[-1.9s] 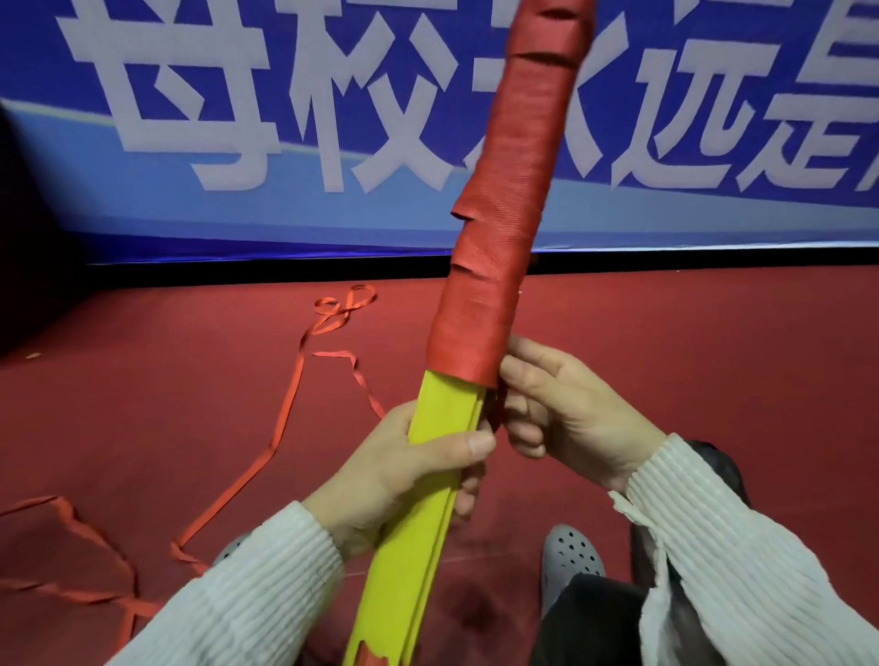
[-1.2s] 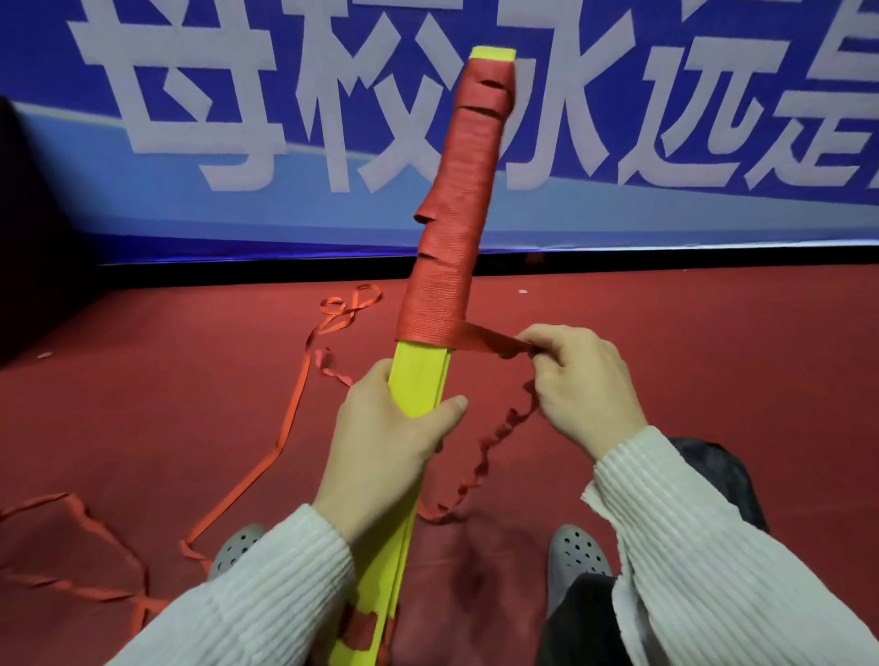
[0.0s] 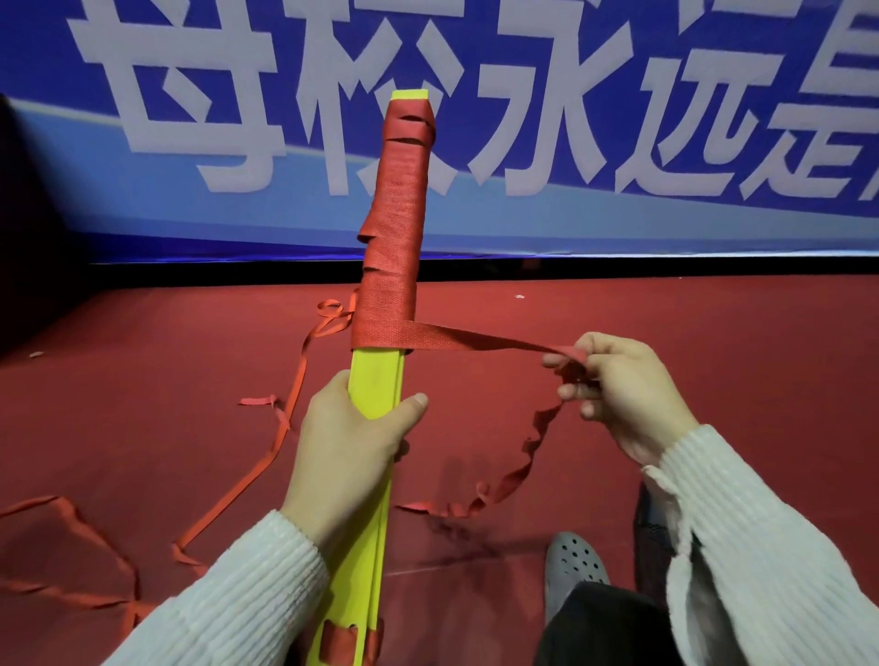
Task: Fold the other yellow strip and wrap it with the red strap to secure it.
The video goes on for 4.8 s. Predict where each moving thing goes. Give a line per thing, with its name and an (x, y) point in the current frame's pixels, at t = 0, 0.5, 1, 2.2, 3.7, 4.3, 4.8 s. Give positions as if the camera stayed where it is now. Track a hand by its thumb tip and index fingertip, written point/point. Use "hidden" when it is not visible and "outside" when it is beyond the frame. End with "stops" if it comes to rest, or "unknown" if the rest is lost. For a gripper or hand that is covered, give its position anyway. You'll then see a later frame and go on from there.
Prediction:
bundle of yellow strips: (378, 368) (413, 386) (445, 382) (420, 363) (461, 385) (424, 379) (476, 377)
red strap: (522, 346) (446, 377) (484, 377) (480, 371) (487, 390) (476, 369) (491, 356)
left hand: (420, 393)/(386, 408) (457, 415)/(426, 414) (485, 425)/(452, 390) (464, 393)/(416, 362) (490, 398)/(485, 413) (470, 410)/(417, 371) (526, 427)/(502, 401)
right hand: (587, 377)/(575, 367) (449, 384)/(447, 367) (485, 372)/(471, 349) (507, 374)/(489, 374) (489, 393)/(474, 388) (494, 366)/(484, 367) (492, 350)/(480, 367)

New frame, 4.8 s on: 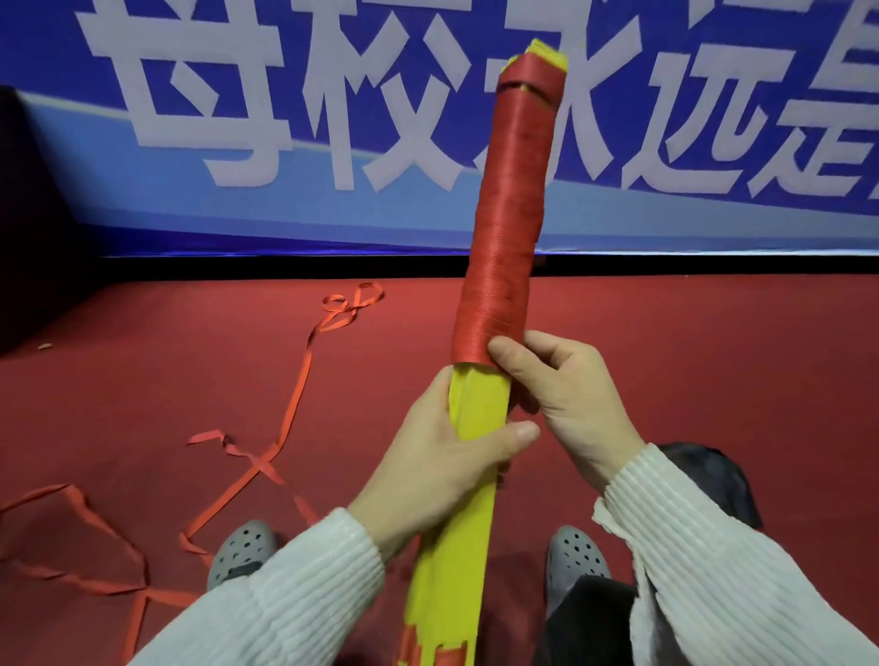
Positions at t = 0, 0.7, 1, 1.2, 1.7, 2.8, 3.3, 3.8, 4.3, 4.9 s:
bundle of yellow strips: (482, 368) (458, 363) (425, 366) (439, 354) (433, 360) (407, 349) (461, 342) (414, 339) (477, 350) (410, 330)
red strap: (497, 347) (469, 347) (450, 353) (458, 351) (442, 354) (443, 348) (464, 348) (453, 338) (497, 354) (450, 331)
left hand: (532, 417)/(508, 392) (508, 397)/(490, 387) (475, 396)/(449, 388) (481, 414)/(463, 388) (457, 400)/(442, 395) (442, 408)/(417, 405) (483, 427)/(473, 417) (435, 386)/(401, 375) (472, 378)/(495, 426) (456, 386)/(416, 375)
right hand: (499, 341)/(486, 359) (462, 342)/(480, 370) (459, 354)/(455, 341) (460, 343)/(448, 334) (439, 352)/(447, 333) (469, 349)/(476, 358) (462, 348)/(458, 363) (475, 331)/(483, 355) (499, 349)/(459, 334) (475, 328)/(479, 337)

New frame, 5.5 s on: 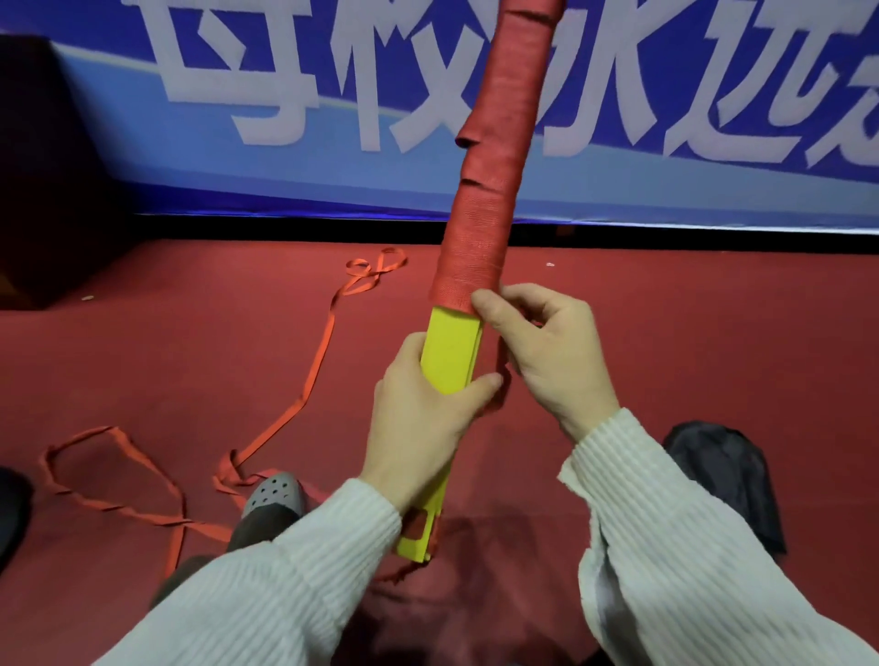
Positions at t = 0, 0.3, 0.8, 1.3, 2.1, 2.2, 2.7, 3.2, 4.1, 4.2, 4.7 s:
bundle of yellow strips: (463, 291) (442, 286) (502, 295) (473, 291) (473, 260) (469, 268) (455, 284) (396, 292) (421, 286) (417, 288) (389, 277)
red strap: (474, 298) (481, 294) (502, 299) (492, 302) (501, 266) (496, 271) (456, 281) (435, 299) (429, 293) (419, 296) (430, 286)
left hand: (499, 374)/(458, 365) (478, 356)/(451, 360) (515, 402)/(488, 376) (497, 359)/(476, 357) (493, 329)/(469, 329) (492, 340)/(468, 342) (479, 349)/(466, 364) (416, 360)/(380, 363) (441, 356)/(432, 357) (453, 359)/(414, 352) (419, 337)/(400, 340)
right hand: (479, 294)/(484, 313) (500, 294)/(506, 304) (488, 301)/(501, 303) (504, 305)/(504, 315) (514, 266)/(521, 277) (508, 266)/(516, 281) (452, 280)/(451, 289) (458, 298)/(451, 304) (428, 290)/(423, 303) (416, 289)/(418, 304) (451, 282)/(452, 290)

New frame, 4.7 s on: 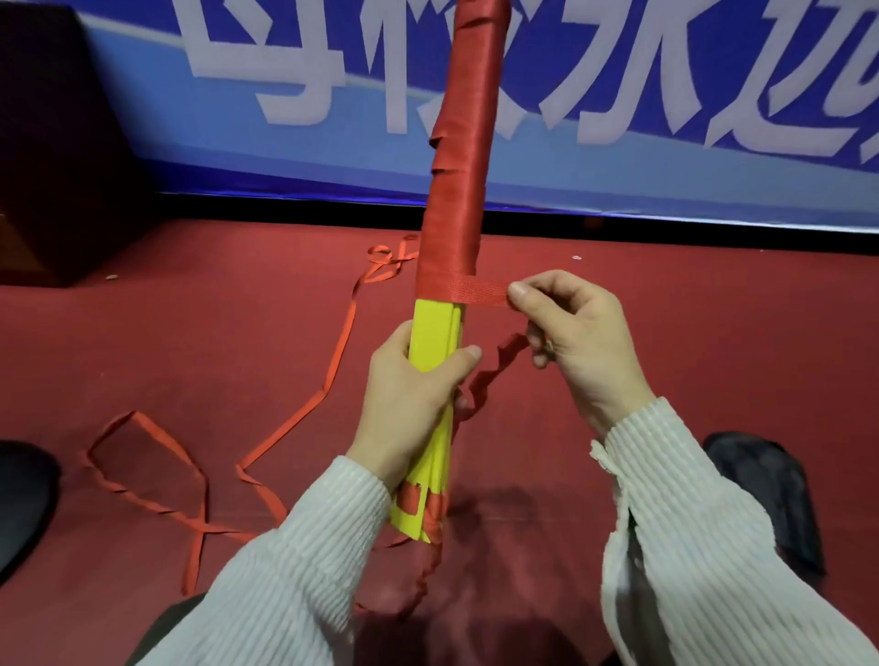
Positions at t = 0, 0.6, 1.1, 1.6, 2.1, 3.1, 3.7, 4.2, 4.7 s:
bundle of yellow strips: (444, 282) (497, 285) (497, 295) (462, 289) (517, 294) (510, 284) (504, 279) (511, 296) (490, 276)
red strap: (489, 293) (500, 303) (507, 309) (496, 300) (521, 308) (507, 312) (508, 299) (522, 317) (497, 315)
left hand: (474, 348)/(453, 350) (517, 381)/(484, 371) (519, 396)/(520, 377) (476, 358)/(453, 357) (551, 386)/(532, 359) (537, 394)/(495, 361) (524, 404)/(518, 362) (522, 399)/(531, 383) (497, 374)/(464, 360)
right hand: (513, 290)/(513, 298) (501, 304)/(505, 294) (504, 306)/(492, 289) (520, 296)/(525, 301) (512, 308)/(514, 298) (498, 314)/(502, 304) (505, 297)/(505, 267) (518, 312)/(509, 294) (497, 313)/(503, 327)

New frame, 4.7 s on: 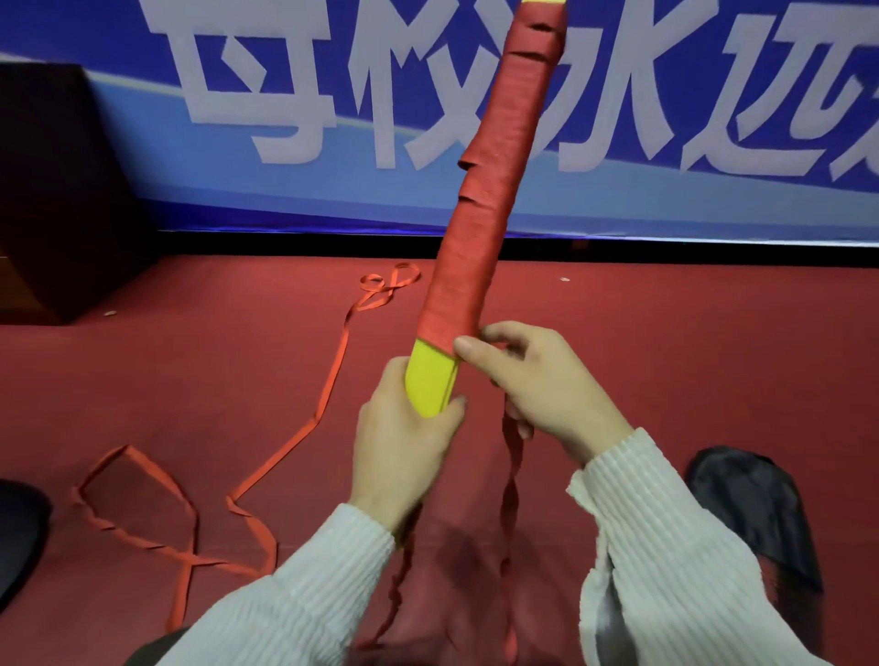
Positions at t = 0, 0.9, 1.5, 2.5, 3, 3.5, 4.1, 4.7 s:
bundle of yellow strips: (453, 305) (461, 307) (437, 321) (457, 327) (430, 308) (464, 307) (451, 310) (414, 314)
red strap: (457, 342) (466, 329) (458, 339) (465, 358) (449, 336) (467, 336) (461, 331) (443, 340)
left hand: (463, 397)/(431, 385) (485, 390)/(469, 382) (449, 389)/(471, 391) (468, 432)/(490, 423) (443, 386)/(426, 380) (481, 410)/(471, 388) (479, 431)/(483, 395) (454, 393)/(421, 391)
right hand: (456, 340)/(465, 353) (465, 328)/(471, 333) (455, 331)/(446, 313) (444, 367)/(437, 343) (472, 327)/(479, 357) (460, 330)/(460, 324) (451, 334)/(455, 339) (456, 329)/(474, 358)

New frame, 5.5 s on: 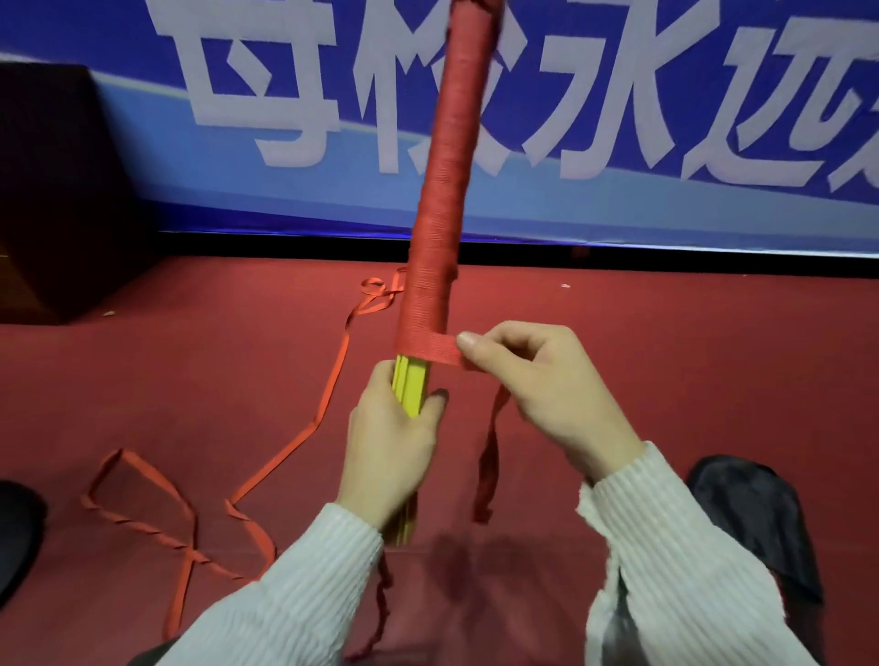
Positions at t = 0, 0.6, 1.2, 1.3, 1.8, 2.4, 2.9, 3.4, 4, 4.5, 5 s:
bundle of yellow strips: (427, 302) (466, 318) (426, 299) (445, 302) (466, 300) (469, 313) (421, 309) (478, 306) (445, 299) (463, 300) (433, 303)
red strap: (446, 349) (476, 349) (466, 334) (467, 340) (456, 345) (466, 360) (448, 352) (475, 348) (462, 345) stops
left hand: (437, 386)/(419, 381) (489, 429)/(499, 412) (458, 384)/(427, 370) (480, 403)/(462, 383) (470, 404)/(438, 382) (470, 434)/(494, 415) (440, 394)/(417, 396) (487, 420)/(486, 397) (461, 393)/(429, 375) (496, 417)/(468, 390) (473, 401)/(455, 385)
right hand: (462, 331)/(471, 369) (468, 348)/(461, 344) (487, 325)/(497, 343) (480, 333)/(481, 321) (455, 347)/(480, 350) (452, 366)/(449, 353) (468, 348)/(487, 369) (465, 351)/(463, 356) (476, 338)/(487, 364) (453, 341)/(466, 336) (472, 341)/(480, 347)

